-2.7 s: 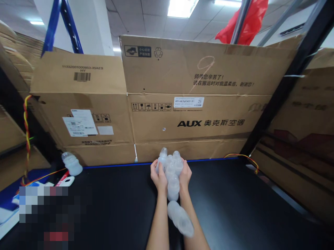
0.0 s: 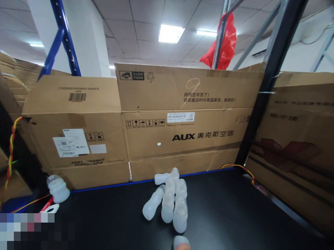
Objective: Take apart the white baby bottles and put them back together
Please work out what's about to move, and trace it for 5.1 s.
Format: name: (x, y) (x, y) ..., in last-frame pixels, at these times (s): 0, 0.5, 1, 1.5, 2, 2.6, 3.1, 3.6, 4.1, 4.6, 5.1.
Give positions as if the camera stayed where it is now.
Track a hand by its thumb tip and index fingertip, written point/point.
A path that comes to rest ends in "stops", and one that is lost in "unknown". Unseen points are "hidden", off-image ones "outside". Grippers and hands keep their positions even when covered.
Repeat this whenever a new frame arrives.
white baby bottle: hidden hidden (113, 196) (122, 188) (129, 193) (128, 193) (123, 195) (119, 194) (118, 199) (126, 202) (111, 203)
white baby bottle: hidden (217, 211) (203, 185) (196, 182) (193, 188) (197, 187) (205, 189) (208, 184) (209, 184) (200, 190) (214, 193)
clear bottle cap: hidden hidden (123, 179) (129, 174) (139, 178) (141, 178) (141, 180) (138, 181) (139, 187) (147, 190) (152, 186)
clear bottle cap: hidden (220, 187) (199, 171) (189, 170) (183, 176) (186, 176) (190, 178) (189, 174) stops

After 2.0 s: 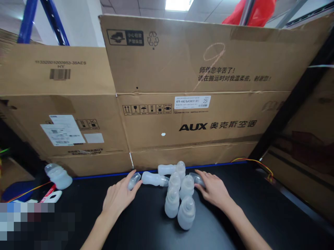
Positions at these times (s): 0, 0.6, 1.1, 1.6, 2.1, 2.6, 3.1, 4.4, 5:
white baby bottle: (130, 183) (130, 183) (124, 185) (120, 184) (119, 189) (127, 193) (111, 194) (110, 193) (107, 194)
white baby bottle: (199, 181) (204, 180) (212, 182) (217, 178) (218, 177) (206, 183) (224, 187) (236, 194) (224, 193)
clear bottle cap: (137, 178) (141, 176) (141, 180) (138, 181) (137, 189) (148, 194) (156, 189) stops
clear bottle cap: (193, 177) (198, 177) (202, 180) (202, 176) stops
left hand: (138, 181)/(134, 171) (135, 184)/(132, 174) (127, 183)/(126, 177) (124, 182)/(122, 184) (125, 185)/(124, 188) (136, 188)/(130, 193) (137, 188)/(135, 193) (136, 191)/(135, 186) (129, 193)/(131, 188)
right hand: (198, 183)/(196, 173) (197, 181)/(203, 169) (207, 180)/(209, 180) (212, 176)/(212, 177) (212, 175)/(211, 177) (202, 181)/(205, 188) (200, 182)/(199, 185) (224, 172)/(221, 175) (211, 171)/(207, 171)

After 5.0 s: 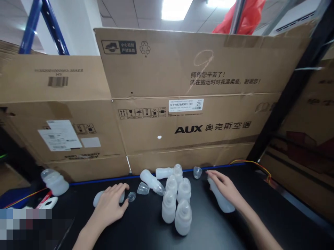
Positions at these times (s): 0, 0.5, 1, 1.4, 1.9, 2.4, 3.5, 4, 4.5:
white baby bottle: (221, 195) (211, 185) (222, 187) (231, 190) (228, 185) (223, 183) (205, 172) (201, 174) (199, 174)
right hand: (209, 173)/(205, 173) (203, 184)/(199, 178) (203, 179)/(202, 177) (207, 172)/(213, 182) (224, 167)/(227, 176) (216, 169)/(224, 170) (207, 176)/(213, 175) (204, 180)/(214, 189) (203, 182)/(215, 191)

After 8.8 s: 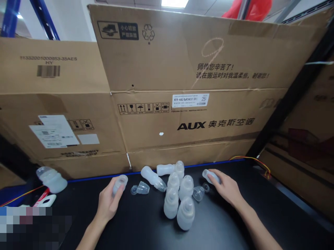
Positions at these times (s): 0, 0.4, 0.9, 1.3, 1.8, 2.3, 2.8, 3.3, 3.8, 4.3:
white baby bottle: (211, 177) (212, 176) (212, 175) (213, 171) stops
white baby bottle: (153, 178) (153, 178) (153, 178) (153, 178) (153, 178) (153, 178) (152, 178) (120, 195) (104, 192) (106, 198)
white baby bottle: (165, 169) (165, 169) (165, 169) (165, 169) (165, 169) (165, 169) (167, 170) (213, 177) (231, 177) hidden
translucent screw ring: (123, 180) (122, 183) (130, 242) stops
clear bottle cap: (162, 186) (162, 186) (162, 186) (162, 186) (162, 186) (162, 186) (160, 181) (119, 176) (108, 186) (111, 193)
left hand: (121, 186)/(123, 181) (127, 187)/(124, 183) (125, 187)/(123, 185) (122, 181)/(119, 175) (128, 201)/(125, 191) (151, 206)/(153, 206) (157, 185)/(159, 176) (126, 183)/(123, 175) (107, 198)/(107, 187) (112, 198)/(112, 190)
right hand: (208, 175)/(207, 173) (210, 174)/(208, 173) (210, 173)/(209, 172) (214, 170)/(214, 164) (215, 173)/(217, 165) (190, 171)/(186, 169) (185, 169)/(184, 165) (229, 163)/(222, 155) (227, 167)/(226, 160) unknown

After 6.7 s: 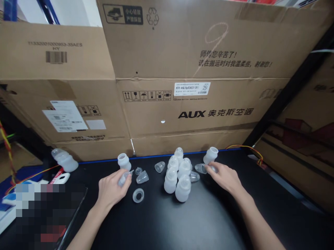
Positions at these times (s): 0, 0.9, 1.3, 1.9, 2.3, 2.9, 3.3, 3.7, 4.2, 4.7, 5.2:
white baby bottle: (124, 179) (128, 185) (127, 186) (126, 186) (129, 180) (129, 179) (124, 186) (125, 186) (123, 181) (123, 188) (127, 187)
white baby bottle: (211, 169) (215, 169) (218, 171) (219, 171) (217, 168) (215, 170) stops
left hand: (128, 174)/(127, 175) (126, 171)/(131, 175) (127, 171)/(131, 179) (125, 173)/(130, 178) (138, 182)/(132, 171) (134, 176)/(127, 171) (130, 174)/(118, 180) (131, 174)/(119, 183) (132, 179)/(123, 174) (125, 178)/(110, 187) (132, 180)/(118, 181)
right hand: (207, 166)/(207, 170) (214, 158)/(209, 161) (216, 156)/(214, 164) (221, 157)/(216, 162) (209, 162)/(215, 159) (209, 163)/(218, 164) (210, 163)/(222, 168) (209, 162)/(222, 162) (209, 162)/(216, 160) (209, 162)/(216, 162) (207, 163)/(217, 167)

